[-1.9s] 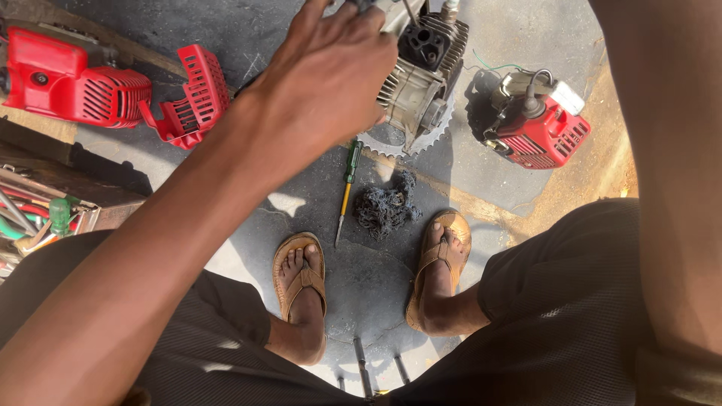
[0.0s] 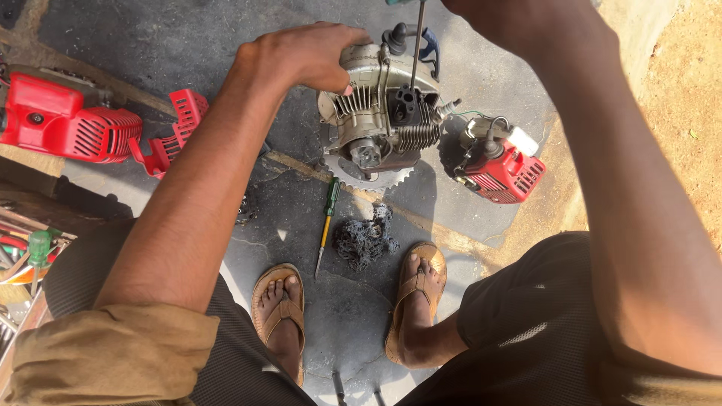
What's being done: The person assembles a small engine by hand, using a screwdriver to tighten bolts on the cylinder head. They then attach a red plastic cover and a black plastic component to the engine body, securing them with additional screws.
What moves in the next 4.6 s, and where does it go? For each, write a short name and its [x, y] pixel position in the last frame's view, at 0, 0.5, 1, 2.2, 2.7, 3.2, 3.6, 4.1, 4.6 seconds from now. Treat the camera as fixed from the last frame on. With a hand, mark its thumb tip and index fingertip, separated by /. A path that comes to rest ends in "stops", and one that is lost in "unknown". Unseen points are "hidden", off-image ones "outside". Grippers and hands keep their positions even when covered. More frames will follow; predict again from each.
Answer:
small metal engine block: [381, 111] [379, 116] [406, 118] [407, 111] [409, 110] [410, 108] [410, 109] stops
teal T-handle screwdriver: hidden hidden [489, 61] [498, 95] [503, 95] [499, 88] [499, 97] [504, 92] [499, 96]
left hand: [340, 90]/[366, 41] [359, 65]/[404, 49] [434, 181]/[417, 50] [410, 183]/[443, 63] [405, 186]/[443, 66] [408, 184]/[446, 63] stops

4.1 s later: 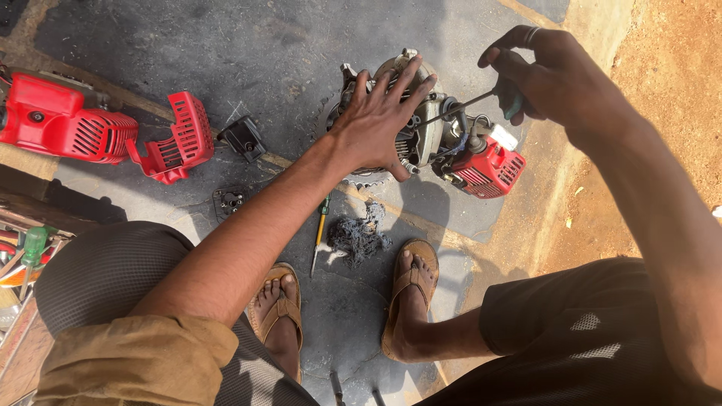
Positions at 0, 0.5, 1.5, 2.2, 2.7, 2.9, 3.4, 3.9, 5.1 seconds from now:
teal T-handle screwdriver: [479, 98] [476, 102] [476, 91] [477, 93] [481, 99] [472, 93] [474, 97] [468, 88] [479, 99]
right hand: [493, 58]/[488, 63] [488, 70]/[488, 51] [518, 58]/[503, 51] [505, 110]/[494, 49] [493, 56]/[484, 61] [516, 74]/[507, 41] [489, 61]/[487, 52] [501, 104]/[488, 44] [491, 59]/[481, 55]

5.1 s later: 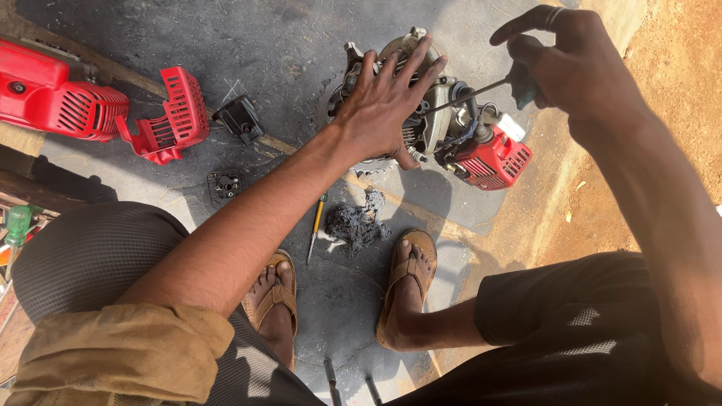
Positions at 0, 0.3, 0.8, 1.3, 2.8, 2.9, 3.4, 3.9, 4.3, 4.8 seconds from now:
right hand: [509, 43]/[498, 38] [523, 92]/[521, 32] [502, 44]/[515, 27] [534, 92]/[527, 28] [511, 34]/[508, 33] [511, 36]/[504, 40] [543, 89]/[522, 43] [501, 44]/[502, 22] [526, 49]/[512, 34] [534, 91]/[525, 23]

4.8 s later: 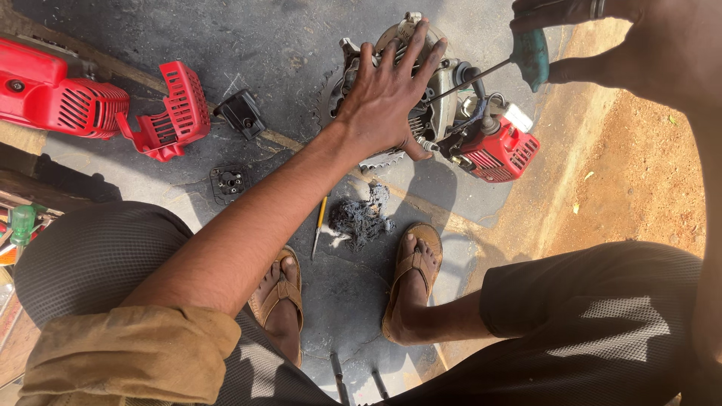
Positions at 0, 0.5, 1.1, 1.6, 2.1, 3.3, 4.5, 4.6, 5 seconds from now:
teal T-handle screwdriver: [499, 67] [500, 61] [494, 65] [498, 70] [489, 69] [480, 55] [483, 57] [480, 61] [472, 70]
right hand: [542, 76]/[534, 4] [538, 94]/[531, 12] [543, 92]/[518, 17] [533, 88]/[518, 23] [498, 76]/[536, 39] [485, 14]/[510, 26] [488, 12]/[470, 14] [487, 11]/[475, 15] [482, 3]/[482, 11]

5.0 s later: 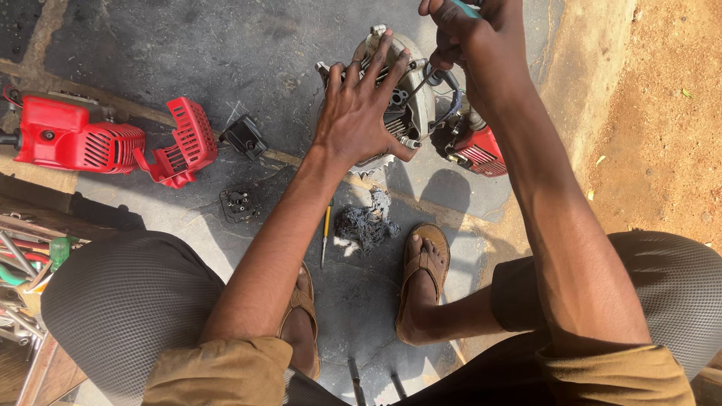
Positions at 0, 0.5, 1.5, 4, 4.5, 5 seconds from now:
small metal engine block: [386, 98] [384, 102] [387, 90] [390, 90] [392, 93] [426, 104]
teal T-handle screwdriver: [434, 68] [438, 63] [433, 49] hidden hidden [404, 117]
left hand: [407, 165]/[404, 50] [397, 170]/[405, 50] [413, 164]/[378, 57] [419, 150]/[378, 59] [424, 147]/[388, 53] [380, 100]/[373, 75]
right hand: [431, 5]/[434, 12] outside/[440, 4] outside unknown

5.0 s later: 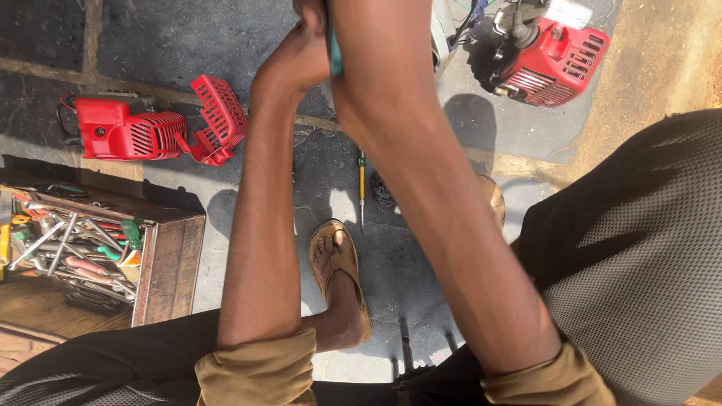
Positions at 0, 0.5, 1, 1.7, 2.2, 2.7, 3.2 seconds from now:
small metal engine block: [440, 28] [396, 22] [353, 59] [392, 42] [390, 38] [376, 49] [379, 28]
teal T-handle screwdriver: [335, 54] [427, 192] [411, 142] [400, 217] [381, 221] [404, 159] [413, 123]
left hand: [377, 39]/[372, 9] outside/[365, 18] outside/[375, 1] [382, 7]/[375, 9] [380, 5]/[373, 2] outside [408, 31]/outside
right hand: outside [381, 109]/[366, 130] [409, 40]/[387, 61] [323, 177]/[319, 209] [313, 149]/[296, 185] [433, 49]/[407, 84] outside/[438, 69]

